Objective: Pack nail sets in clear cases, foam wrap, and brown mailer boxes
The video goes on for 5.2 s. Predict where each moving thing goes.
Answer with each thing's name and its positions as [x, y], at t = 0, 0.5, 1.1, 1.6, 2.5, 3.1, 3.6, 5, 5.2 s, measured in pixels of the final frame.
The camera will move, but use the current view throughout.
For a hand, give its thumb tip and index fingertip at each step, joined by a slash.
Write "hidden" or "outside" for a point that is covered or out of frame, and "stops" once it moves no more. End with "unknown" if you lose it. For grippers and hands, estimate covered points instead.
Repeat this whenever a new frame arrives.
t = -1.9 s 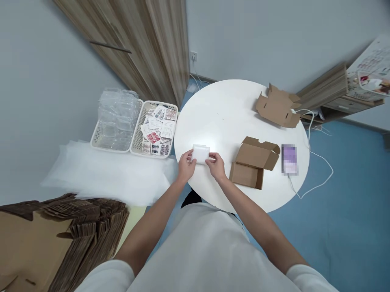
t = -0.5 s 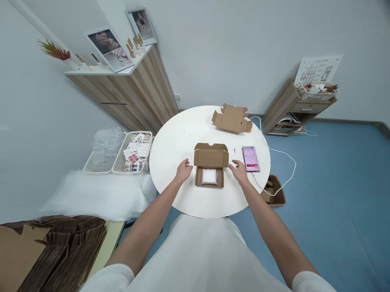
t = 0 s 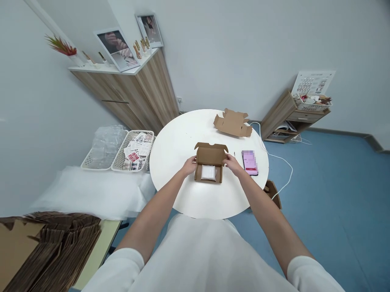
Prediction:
brown mailer box: [209, 166] [209, 173] [208, 180] [207, 183] [211, 179] [208, 175] stops
left hand: [198, 167]/[201, 159] [192, 173]/[198, 165] [196, 180]/[194, 177] [196, 186]/[192, 180] [198, 176]/[200, 175] [199, 178]/[197, 170] [198, 177]/[197, 167] [196, 173]/[196, 169] [196, 176]/[196, 170]
right hand: [224, 163]/[221, 156] [223, 173]/[221, 166] [229, 186]/[222, 179] [221, 188]/[222, 185] [224, 176]/[223, 176] [224, 171]/[222, 176] [223, 169]/[221, 174] [224, 172]/[223, 170] [223, 176]/[222, 172]

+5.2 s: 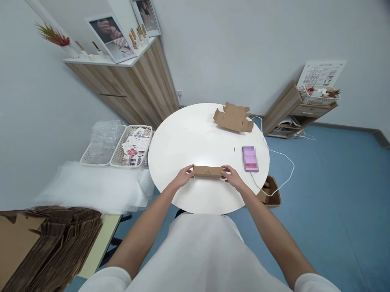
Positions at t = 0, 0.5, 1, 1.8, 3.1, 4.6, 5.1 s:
brown mailer box: [207, 172] [207, 176] [205, 182] [199, 187] [199, 186] [260, 193] [260, 193]
left hand: [194, 172]/[194, 166] [192, 183]/[194, 174] [196, 190]/[191, 183] [187, 191]/[186, 183] [186, 190]/[188, 185] [302, 216]/[298, 202] [246, 210]/[242, 200]
right hand: [222, 172]/[221, 168] [221, 184]/[221, 179] [218, 190]/[222, 184] [209, 196]/[213, 190] [210, 195]/[213, 189] [317, 228]/[320, 223] [278, 220]/[275, 213]

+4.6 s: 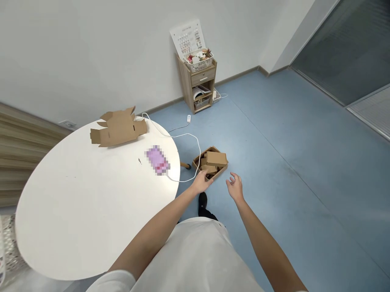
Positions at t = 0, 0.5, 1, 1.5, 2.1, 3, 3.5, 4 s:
left hand: [213, 182]/[209, 170] [158, 224]/[158, 212] outside outside outside outside outside outside
right hand: [228, 181]/[231, 173] [190, 206]/[190, 200] outside [57, 288]/[61, 280] [3, 266]/outside outside outside outside

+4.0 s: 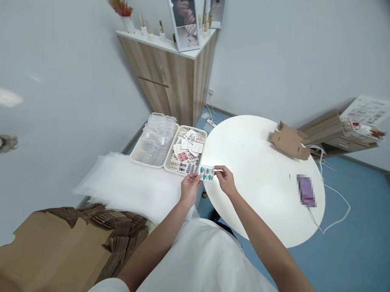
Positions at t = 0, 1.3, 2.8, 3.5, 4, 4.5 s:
card of teal press-on nails: [207, 173] [286, 217] [217, 175] [217, 179] [216, 175] [213, 165]
left hand: [200, 177]/[197, 175] [279, 225]/[274, 203] [214, 180]/[211, 173] [215, 187]/[211, 177] [212, 183]/[209, 173] [210, 172]/[207, 163]
right hand: [217, 171]/[215, 169] [295, 217]/[286, 207] [221, 182]/[222, 173] [219, 191]/[222, 180] [218, 185]/[222, 176] [214, 176]/[221, 167]

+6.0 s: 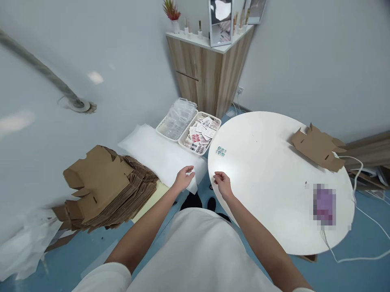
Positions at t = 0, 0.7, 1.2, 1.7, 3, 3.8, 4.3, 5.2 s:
clear hinged plastic case: hidden [169, 127] [170, 129] [180, 132] [265, 201] [285, 213] [296, 217] [292, 212]
left hand: [194, 173]/[194, 167] [167, 130]/[165, 122] [169, 129]/[167, 122] [177, 129]/[176, 125] [263, 199]/[260, 191] [276, 224]/[284, 202] [293, 231]/[293, 203] [279, 222]/[276, 209]
right hand: [216, 176]/[215, 174] [175, 141]/[175, 134] [168, 132]/[174, 126] [185, 142]/[189, 133] [275, 214]/[273, 215] [288, 231]/[293, 213] [298, 232]/[301, 218] [313, 215]/[301, 214]

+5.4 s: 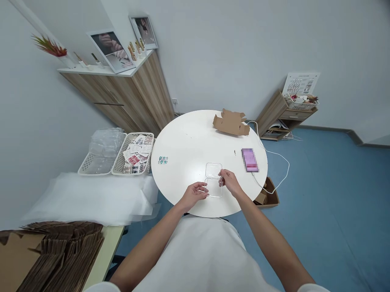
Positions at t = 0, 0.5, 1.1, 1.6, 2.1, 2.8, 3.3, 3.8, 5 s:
clear hinged plastic case: [213, 179] [209, 179] [204, 182] [205, 183] [206, 173] stops
left hand: [208, 195]/[207, 186] [204, 194]/[202, 185] [199, 194]/[199, 186] [198, 199]/[198, 189] [201, 188]/[200, 180] [200, 189]/[197, 180] [181, 191]/[180, 183] [157, 169]/[157, 158] [161, 169]/[164, 157]
right hand: [222, 170]/[220, 176] [217, 191]/[217, 184] [209, 194]/[211, 187] [209, 200]/[211, 193] [211, 188]/[211, 182] [210, 190]/[213, 181] [210, 188]/[210, 183] [173, 171]/[175, 163] [169, 168]/[170, 157]

